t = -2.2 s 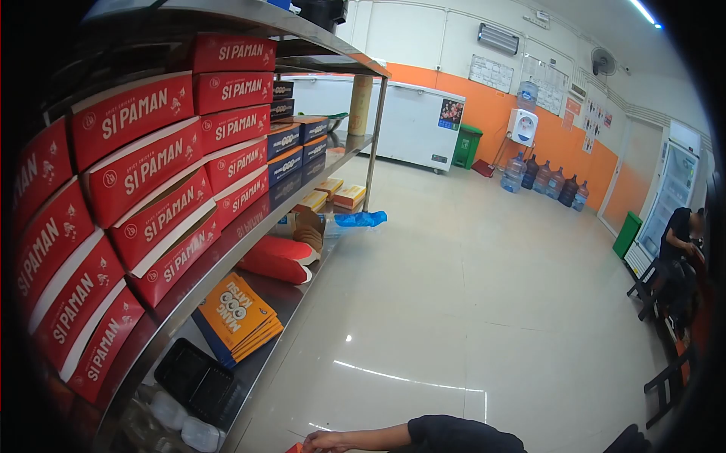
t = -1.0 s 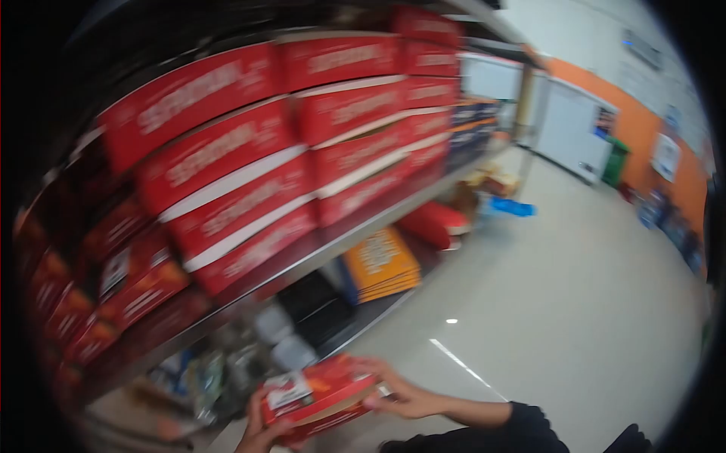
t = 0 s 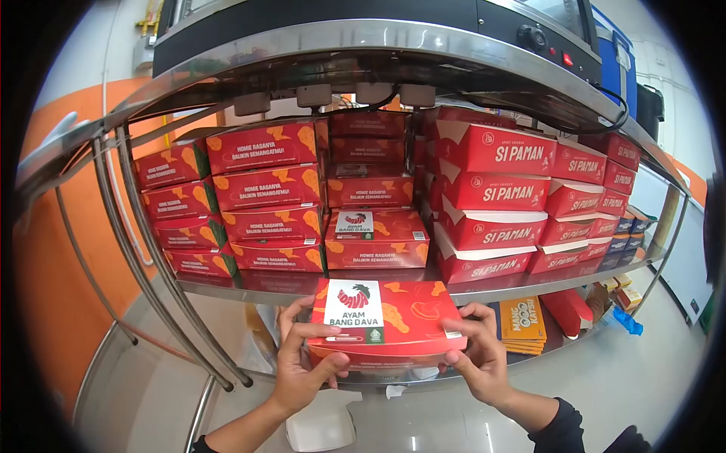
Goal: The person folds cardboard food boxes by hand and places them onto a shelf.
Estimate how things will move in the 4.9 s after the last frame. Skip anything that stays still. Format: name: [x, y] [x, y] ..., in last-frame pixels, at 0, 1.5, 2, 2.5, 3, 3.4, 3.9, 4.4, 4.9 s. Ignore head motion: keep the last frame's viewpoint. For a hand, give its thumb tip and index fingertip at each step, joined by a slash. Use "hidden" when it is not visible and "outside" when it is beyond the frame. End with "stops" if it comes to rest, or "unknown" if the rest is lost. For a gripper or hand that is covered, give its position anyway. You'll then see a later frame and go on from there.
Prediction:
red Ayam Bang Dava cardboard food box: [386, 323] [372, 210] stops
red Ayam Bang Dava cardboard food box: [321, 422] [321, 422] [321, 422] [315, 422] [307, 415] [290, 435] [316, 437] [314, 441] [319, 446]
left hand: [339, 351]/[331, 330] [302, 290]/[288, 257] [275, 412]/[272, 417] [292, 438]/[286, 435] [273, 425]/[263, 412] [261, 414]/[266, 411] [254, 421]/[270, 410] [286, 416]/[282, 406] [286, 420]/[288, 414]
right hand: [445, 355]/[441, 332] [392, 240]/[380, 218] [360, 304]/[356, 289] [347, 425]/[353, 417] [350, 421]/[343, 398] [356, 409]/[345, 406] [336, 407]/[331, 416] [334, 405]/[328, 401] [332, 413]/[327, 409]

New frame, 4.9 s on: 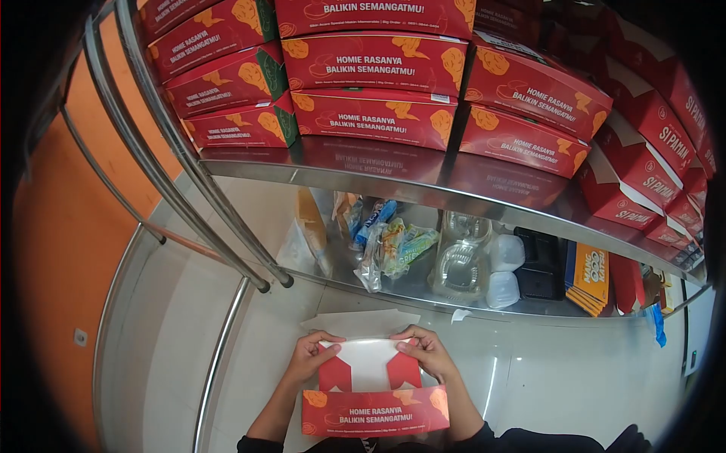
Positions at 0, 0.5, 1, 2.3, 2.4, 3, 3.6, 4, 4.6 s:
red Ayam Bang Dava cardboard food box: [372, 387] [366, 382] [363, 404] [497, 365] [503, 360] [495, 378] [496, 376] [497, 379] [486, 381]
left hand: [337, 350]/[340, 342] [343, 341]/[340, 315] [328, 395]/[333, 387] [473, 346]/[463, 347] [474, 338]/[467, 341] [462, 374]/[465, 365] [470, 369]/[470, 364] [482, 353]/[476, 354] [472, 360]/[468, 353]
right hand: [396, 346]/[391, 339] [391, 341]/[385, 328] [379, 382]/[370, 372] [547, 353]/[544, 359] [548, 354]/[546, 357] [521, 391]/[527, 378] [517, 393]/[529, 377] [524, 382]/[521, 378] [513, 385]/[516, 377]

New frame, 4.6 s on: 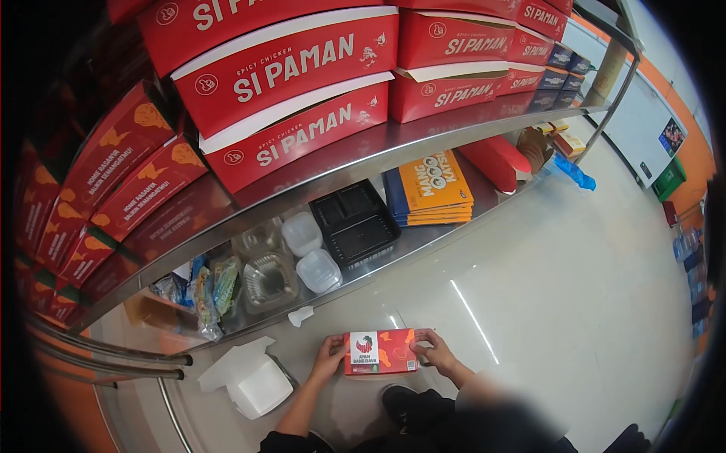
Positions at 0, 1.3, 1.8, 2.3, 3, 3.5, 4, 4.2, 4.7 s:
red Ayam Bang Dava cardboard food box: [380, 352] [209, 367] [96, 363] hidden hidden hidden hidden hidden hidden
left hand: [346, 344]/[343, 337] [166, 447]/[155, 390] [111, 428]/[77, 387] unknown
right hand: [410, 342]/[413, 331] [323, 417]/[273, 410] [169, 420]/[107, 392] unknown

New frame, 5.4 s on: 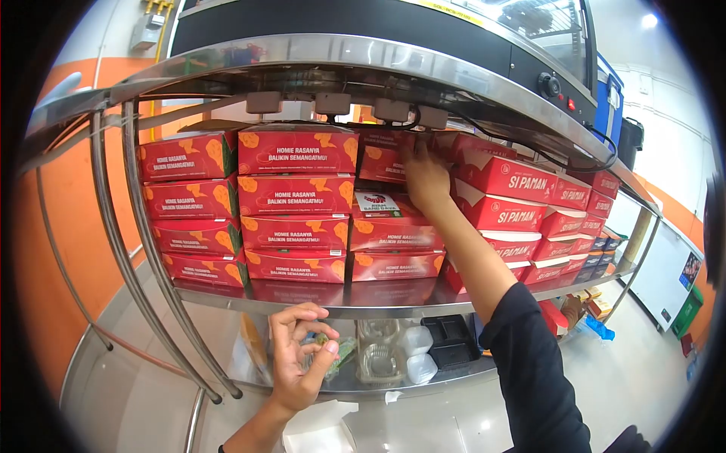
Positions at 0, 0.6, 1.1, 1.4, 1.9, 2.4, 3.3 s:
red Ayam Bang Dava cardboard food box: [388, 161] [391, 178] stops
red Ayam Bang Dava cardboard food box: [321, 430] [321, 430] [316, 436] [312, 439] [321, 433] [331, 434] [333, 439]
left hand: [332, 346]/[309, 313] [307, 385]/[302, 379] [292, 449]/[280, 448] [279, 441]/[276, 437] [302, 427]/[302, 416] [289, 428]/[283, 418] [301, 428]/[300, 419]
right hand: [412, 173]/[406, 143] [400, 206]/[403, 181] [347, 441]/[353, 430] [353, 437]/[349, 420] [363, 420]/[348, 415] [360, 417]/[352, 425] [352, 421]/[349, 413]

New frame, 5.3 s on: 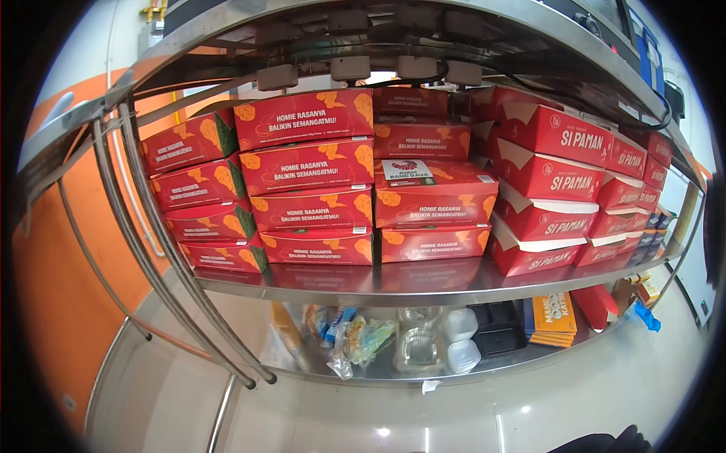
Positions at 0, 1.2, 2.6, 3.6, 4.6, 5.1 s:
left hand: [309, 431]/[302, 423] [310, 448]/[307, 445] [306, 437]/[304, 438] [298, 427]/[298, 430] [299, 443]/[294, 438] [306, 449]/[304, 446]
right hand: outside/[355, 449] [373, 442]/[374, 421] [363, 428]/[364, 427] [361, 422]/[363, 426] [365, 431]/[365, 425] [362, 435]/[363, 422]

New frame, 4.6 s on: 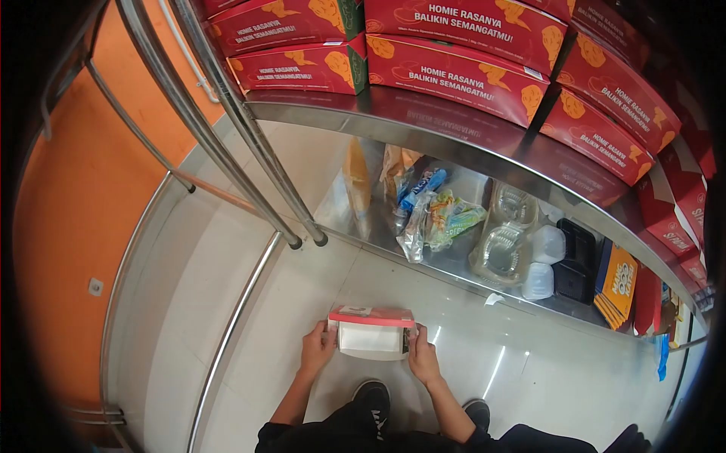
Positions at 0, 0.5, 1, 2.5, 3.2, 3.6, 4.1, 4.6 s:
red Ayam Bang Dava cardboard food box: [371, 332] [373, 329] [374, 331] [375, 337] [461, 311] hidden hidden [696, 286]
left hand: [334, 329]/[329, 322] [338, 336]/[337, 332] [332, 327]/[338, 328] [347, 337]/[338, 315] [383, 366]/[393, 337] unknown
right hand: [411, 334]/[413, 326] [406, 337]/[412, 321] [409, 335]/[411, 321] [403, 329]/[410, 320] [528, 353]/[505, 343] unknown

